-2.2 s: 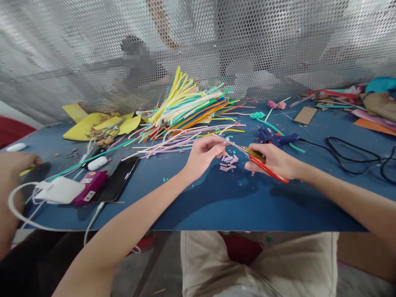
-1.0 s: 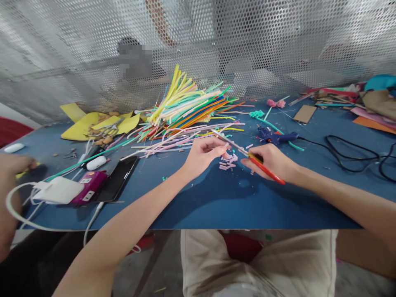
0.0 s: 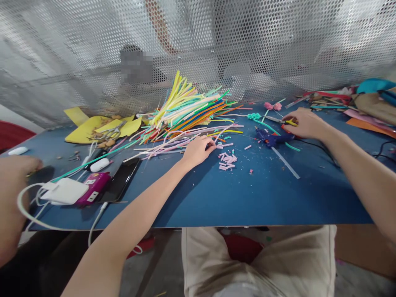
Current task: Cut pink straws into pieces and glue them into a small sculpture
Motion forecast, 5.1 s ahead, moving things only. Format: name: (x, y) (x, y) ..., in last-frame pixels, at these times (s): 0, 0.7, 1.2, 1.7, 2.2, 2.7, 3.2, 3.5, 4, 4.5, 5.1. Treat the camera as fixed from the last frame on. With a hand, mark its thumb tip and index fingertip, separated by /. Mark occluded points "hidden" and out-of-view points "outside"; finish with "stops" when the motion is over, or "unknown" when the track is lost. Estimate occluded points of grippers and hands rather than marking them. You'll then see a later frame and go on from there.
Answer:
dark blue hot glue gun: (270, 139) (274, 125) (269, 128) (265, 138) (261, 149) (260, 150) (260, 150) (259, 151) (259, 150) (277, 112) (263, 138)
pink pipe-cleaner sculpture on a thin stem: (223, 146) (223, 137) (231, 144) (234, 150) (234, 153) (234, 153) (234, 153) (234, 153) (233, 154) (228, 144) (228, 141)
left hand: (215, 147)/(214, 148) (217, 140)/(218, 139) (221, 145)/(225, 145) (226, 151)/(227, 151) (227, 153)/(229, 152) (227, 154)/(229, 153) (227, 154)/(229, 154) (226, 155)/(229, 154) (226, 155)/(228, 154) (219, 146)/(219, 148) (218, 143)/(219, 142)

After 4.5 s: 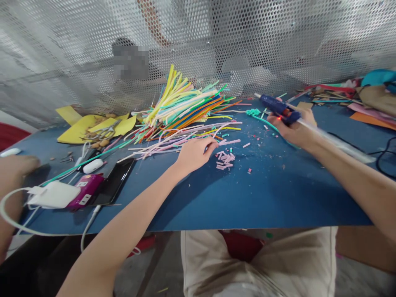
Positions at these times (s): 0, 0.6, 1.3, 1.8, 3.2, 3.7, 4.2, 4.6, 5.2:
dark blue hot glue gun: (278, 108) (263, 137) (263, 123) stops
pink pipe-cleaner sculpture on a thin stem: (226, 143) (225, 139) (236, 150) (234, 147) (237, 150) (236, 149) (236, 149) (236, 145) (239, 141)
short pink pipe-cleaner piece: (246, 145) (246, 145) (249, 127) (237, 151) (238, 151) (237, 151) (237, 151) hidden hidden
left hand: (216, 144)/(216, 147) (215, 142)/(216, 141) (225, 151)/(228, 150) (224, 151)/(227, 151) (231, 153)/(230, 152) (229, 151)/(230, 151) (228, 153)/(230, 151) (225, 148)/(226, 148) (222, 146)/(222, 143)
right hand: (272, 121)/(273, 114) (253, 141)/(251, 139) (255, 131)/(252, 130) (244, 150)/(244, 151) (244, 151)/(245, 152) (242, 155)/(241, 152) (244, 154)/(239, 152) (250, 145)/(249, 140) (253, 139)/(252, 141)

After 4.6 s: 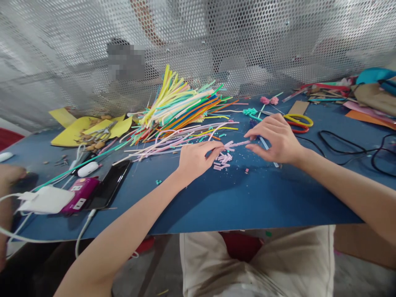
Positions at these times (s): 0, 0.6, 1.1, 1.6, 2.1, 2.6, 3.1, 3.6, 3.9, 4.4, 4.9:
scissors with red and yellow handles: (291, 121) (291, 121) (291, 121) (291, 121) (286, 119) (294, 108) (253, 131) (245, 152) (246, 153) (246, 156) (244, 157)
pink pipe-cleaner sculpture on a thin stem: (233, 145) (236, 141) (233, 147) (232, 148) (233, 149) (226, 141) (223, 141) (221, 139) (224, 143) (227, 150) (229, 152)
left hand: (222, 149)/(223, 148) (219, 146)/(219, 143) (225, 151)/(225, 147) (223, 153)/(225, 150) (224, 152)/(224, 152) (215, 147)/(217, 145) (212, 146)/(213, 147) (210, 146)/(211, 145) (214, 149)/(215, 150) (217, 153)/(218, 153) (220, 156)/(220, 156)
right hand: (247, 145)/(246, 140) (250, 139)/(249, 141) (246, 146)/(246, 150) (247, 145)/(250, 148) (286, 124)/(292, 122) (287, 113)/(302, 119) (250, 142)/(257, 143) (240, 165)/(245, 156) (241, 167)/(244, 158) (243, 171)/(245, 159) (242, 172)/(247, 159)

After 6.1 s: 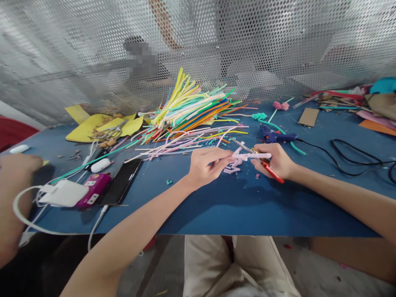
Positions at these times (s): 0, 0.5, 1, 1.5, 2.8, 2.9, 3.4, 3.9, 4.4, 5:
scissors with red and yellow handles: (260, 159) (305, 103) (309, 122) (317, 125) stops
pink pipe-cleaner sculpture on a thin stem: (244, 156) (242, 151) (238, 145) (241, 151) (259, 131) (258, 125) (242, 144) stops
left hand: (233, 160)/(234, 159) (231, 156)/(231, 154) (230, 151)/(228, 150) (233, 155)/(231, 154) (231, 150)/(228, 151) (230, 150)/(228, 150) (232, 153)/(232, 152) (234, 154)/(233, 156) stops
right hand: (253, 164)/(267, 161) (288, 114)/(294, 118) (309, 120)/(322, 115) (253, 157)/(249, 148) (269, 129)/(270, 144) (265, 128)/(263, 141) (246, 153)/(240, 154) stops

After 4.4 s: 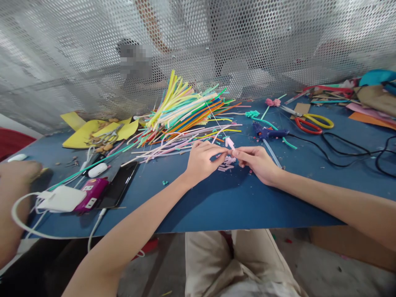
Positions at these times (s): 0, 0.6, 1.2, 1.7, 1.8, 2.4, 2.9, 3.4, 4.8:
pink pipe-cleaner sculpture on a thin stem: (230, 144) (232, 142) (236, 139) (244, 138) (246, 138) (249, 138) (249, 138) (250, 139) (233, 153)
left hand: (227, 153)/(228, 153) (227, 152)/(227, 153) (227, 153)/(229, 152) (232, 161)/(235, 148) (232, 162)/(235, 148) (234, 164)/(236, 148) (232, 161)/(235, 147) (234, 164)/(236, 148) (222, 156)/(227, 142)
right hand: (233, 153)/(230, 155) (234, 151)/(231, 154) (236, 150)/(234, 150) (235, 151)/(235, 151) (236, 151)/(235, 151) (237, 150)/(236, 152) (237, 150)/(237, 152) (237, 149)/(237, 153) (234, 157)/(243, 168)

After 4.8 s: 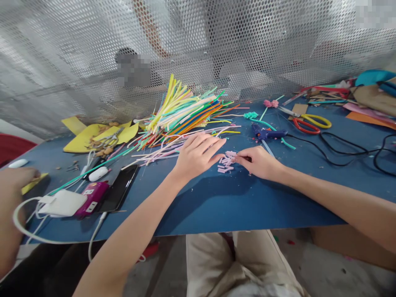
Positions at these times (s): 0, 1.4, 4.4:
scissors with red and yellow handles: (302, 120) (302, 120) (266, 128)
left hand: (221, 157)/(226, 144) (223, 155)/(224, 149) (218, 153)/(221, 151)
right hand: (233, 159)/(243, 169) (239, 151)/(240, 155) (259, 136)/(264, 136)

